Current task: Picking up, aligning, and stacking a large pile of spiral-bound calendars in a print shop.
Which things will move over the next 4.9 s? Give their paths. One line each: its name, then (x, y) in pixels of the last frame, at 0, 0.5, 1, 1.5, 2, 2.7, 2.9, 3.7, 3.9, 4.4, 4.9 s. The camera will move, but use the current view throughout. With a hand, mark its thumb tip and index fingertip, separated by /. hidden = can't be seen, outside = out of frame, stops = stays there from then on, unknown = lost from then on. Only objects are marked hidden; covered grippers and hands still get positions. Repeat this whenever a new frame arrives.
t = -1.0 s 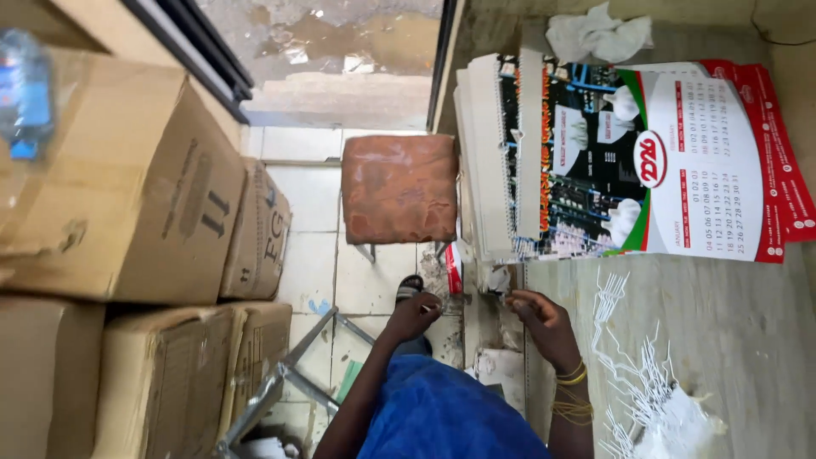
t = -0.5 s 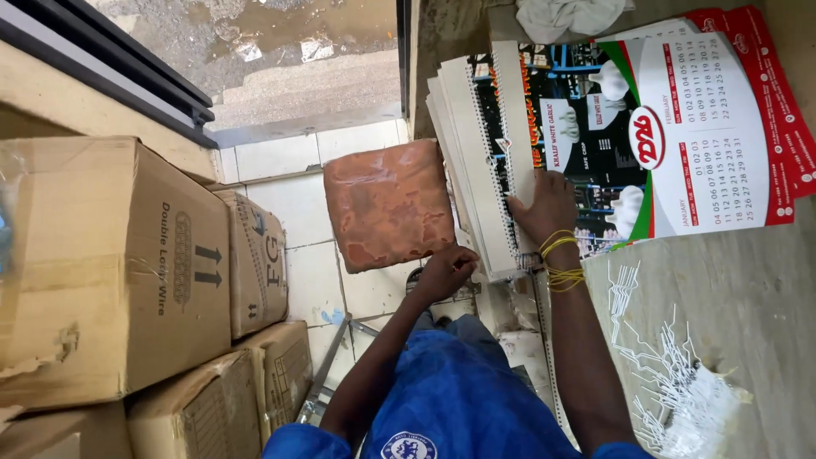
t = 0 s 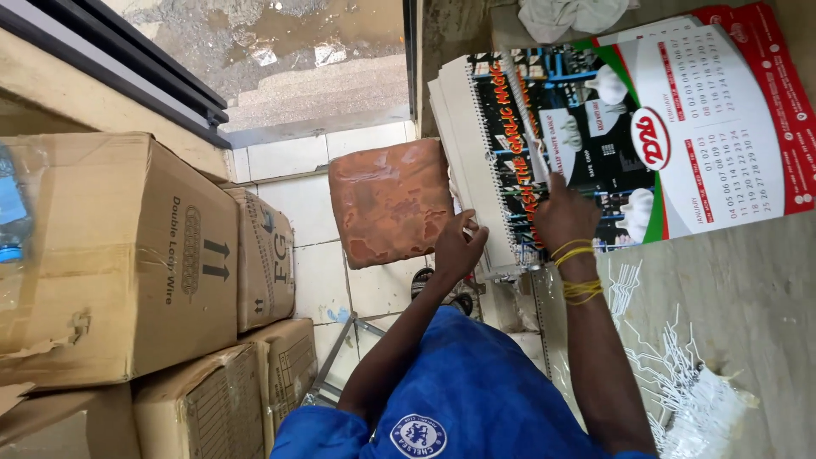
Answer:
stack of spiral-bound calendars: (631, 142) (651, 149) (641, 132) (619, 119) (634, 114) (634, 121) (632, 124) stops
left hand: (484, 228)/(473, 212) (531, 204)/(511, 197) (536, 217)/(533, 197) (468, 180)/(462, 166) (489, 179)/(460, 158) (497, 178)/(478, 146) (488, 178)/(480, 158) (511, 181)/(513, 187) (506, 178)/(518, 186) (516, 174)/(514, 192) (516, 184)/(521, 192)
right hand: (548, 202)/(552, 180) (555, 208)/(552, 194) (520, 184)/(536, 175) (533, 181)/(532, 178) (533, 178)/(532, 174) (539, 179)/(533, 175) (552, 176)/(547, 173) (527, 183)/(529, 174) (521, 186)/(531, 170) (524, 182)/(527, 180) (529, 197)/(535, 167)

